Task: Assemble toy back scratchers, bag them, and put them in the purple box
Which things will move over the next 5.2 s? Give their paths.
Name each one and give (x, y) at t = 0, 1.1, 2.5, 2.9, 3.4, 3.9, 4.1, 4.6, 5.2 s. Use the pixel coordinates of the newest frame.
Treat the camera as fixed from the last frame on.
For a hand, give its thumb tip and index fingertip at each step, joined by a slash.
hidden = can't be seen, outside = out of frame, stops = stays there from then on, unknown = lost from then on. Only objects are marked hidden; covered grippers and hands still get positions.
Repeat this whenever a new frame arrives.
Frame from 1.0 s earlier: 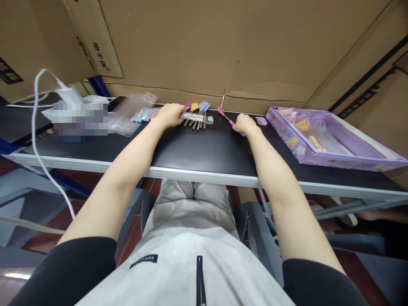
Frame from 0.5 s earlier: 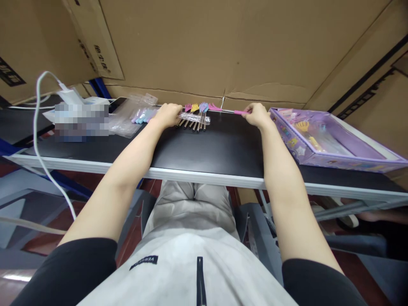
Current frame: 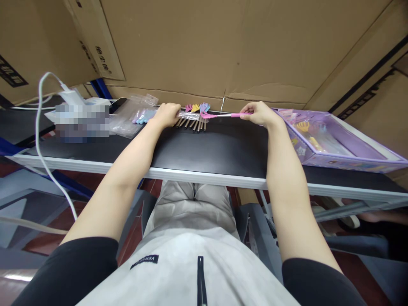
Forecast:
pink toy back scratcher: (226, 116) (225, 116) (205, 118) (196, 120) (191, 117) (186, 119) (185, 119) (185, 121) (187, 123)
left hand: (177, 116)/(179, 115) (179, 118)/(181, 111) (186, 120)/(188, 118) (189, 122)/(194, 122) (187, 121)/(192, 119) (189, 122)/(193, 121) (190, 123)/(194, 122) (190, 123)/(194, 123) (195, 125)/(199, 125)
right hand: (231, 119)/(239, 116) (231, 119)/(239, 117) (216, 121)/(215, 119) (208, 124)/(208, 122) (213, 121)/(214, 119) (207, 123)/(208, 122) (207, 124)/(209, 123) (206, 125)/(211, 126) (203, 124)/(206, 125)

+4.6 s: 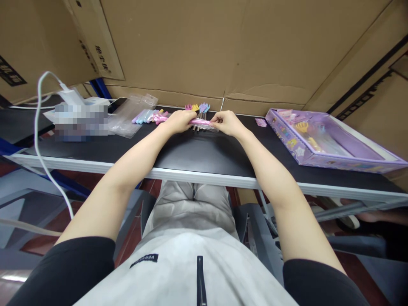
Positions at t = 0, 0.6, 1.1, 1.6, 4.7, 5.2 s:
pink toy back scratcher: (185, 121) (187, 123) (196, 126) (201, 120) (197, 127) (197, 127)
clear plastic sleeve bag: (187, 122) (189, 123) (197, 128) (201, 121) (197, 127) (197, 127)
left hand: (189, 123)/(193, 123) (194, 125)/(199, 125) (202, 126)/(203, 128) (195, 120)/(199, 106) unknown
right hand: (205, 125)/(210, 126) (202, 124)/(205, 125) (199, 133)/(213, 136) (201, 125)/(205, 128) (200, 134)/(203, 136) (235, 119)/(237, 120)

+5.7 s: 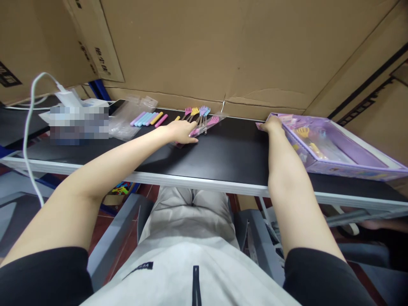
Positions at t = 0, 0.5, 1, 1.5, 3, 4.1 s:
pink toy back scratcher: (198, 130) (197, 130) (189, 131) (186, 133) (176, 134) (176, 135)
clear plastic sleeve bag: (198, 130) (197, 130) (189, 131) (187, 133) (177, 134) (177, 135)
small purple label card: (260, 126) (260, 125) (258, 125) (257, 111) (227, 114) (227, 117)
left hand: (197, 141)/(193, 131) (185, 137)/(191, 128) (174, 138)/(183, 128) (178, 141)/(184, 127) (210, 134)/(218, 119) (218, 134)/(216, 123)
right hand: (257, 126)/(266, 122) (256, 128)/(266, 122) (255, 128)/(265, 122) (255, 114)/(261, 113) (224, 117)/(227, 120) (223, 122)/(229, 118)

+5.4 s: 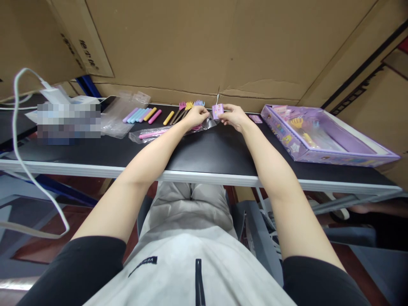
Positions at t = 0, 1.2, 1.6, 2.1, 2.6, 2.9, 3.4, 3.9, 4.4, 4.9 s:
pink toy back scratcher: (168, 132) (167, 131) (167, 131) (167, 131) (167, 131) (166, 131) (166, 132) (166, 132) (167, 132) (176, 129)
clear plastic sleeve bag: (170, 131) (170, 130) (169, 130) (169, 130) (169, 131) (169, 130) (169, 131) (170, 130) (171, 130) (180, 128)
small purple label card: (217, 111) (213, 110) (216, 108) (212, 110) (212, 112) (211, 113) (212, 116) (212, 118) (213, 121) (217, 117)
left hand: (207, 115)/(207, 117) (206, 113)/(205, 115) (205, 112)/(205, 113) (204, 113)/(205, 114) (204, 112)/(205, 114) (204, 112)/(204, 114) (206, 113)/(206, 114) (208, 114)/(207, 116) (212, 117)/(210, 116) (211, 131)/(212, 118)
right hand: (217, 118)/(216, 110) (214, 115)/(219, 108) (216, 113)/(222, 107) (214, 114)/(219, 109) (212, 117)/(215, 108) (211, 117)/(214, 110) (212, 115)/(215, 114) (209, 113)/(214, 113) (211, 115)/(215, 114) (216, 113)/(221, 112)

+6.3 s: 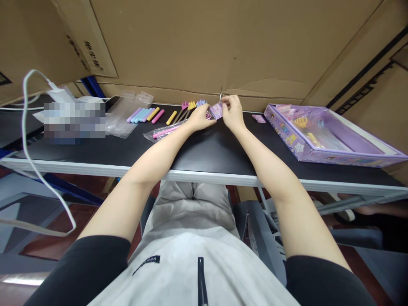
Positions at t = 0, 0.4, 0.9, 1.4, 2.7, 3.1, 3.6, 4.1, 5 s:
pink toy back scratcher: (180, 126) (179, 125) (180, 126) (191, 122) (177, 98) (179, 100) (186, 102) (188, 102) (327, 115)
clear plastic sleeve bag: (183, 124) (182, 124) (183, 124) (194, 121) (176, 99) (179, 101) (184, 101) (185, 100) (323, 114)
small purple label card: (216, 110) (216, 109) (215, 110) (224, 105) (156, 70) (160, 75) (164, 79) (167, 84) (299, 107)
left hand: (212, 122)/(212, 111) (212, 121)/(211, 107) (216, 122)/(214, 103) (199, 119)/(198, 114) (182, 85)/(173, 94) (184, 91)/(177, 98) (195, 101)/(186, 100) (200, 106)/(194, 104) (198, 115)/(194, 105)
right hand: (218, 100)/(218, 104) (222, 108)/(222, 109) (219, 111)/(222, 110) (225, 107)/(227, 107) (188, 124)/(196, 117) (190, 121)/(197, 116) (194, 120)/(195, 105) (199, 118)/(195, 108) (321, 113)/(332, 108)

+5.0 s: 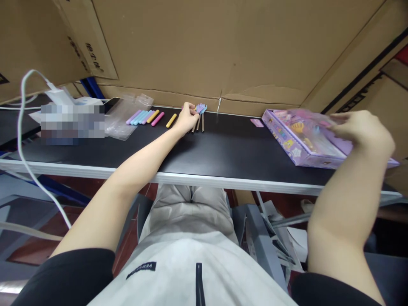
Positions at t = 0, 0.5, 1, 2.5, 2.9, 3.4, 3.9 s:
pink toy back scratcher: (322, 122) (324, 129) (326, 139) stops
clear plastic sleeve bag: (319, 121) (321, 128) (323, 137) stops
yellow handle grip: (171, 121) (171, 121) (171, 121) (173, 117) (175, 112) (176, 112) (180, 106)
left hand: (197, 119)/(194, 109) (198, 121)/(196, 110) (197, 120)/(197, 116) (172, 121)/(171, 117) (174, 117)/(175, 112) (186, 123)/(184, 121) (185, 118)/(183, 110)

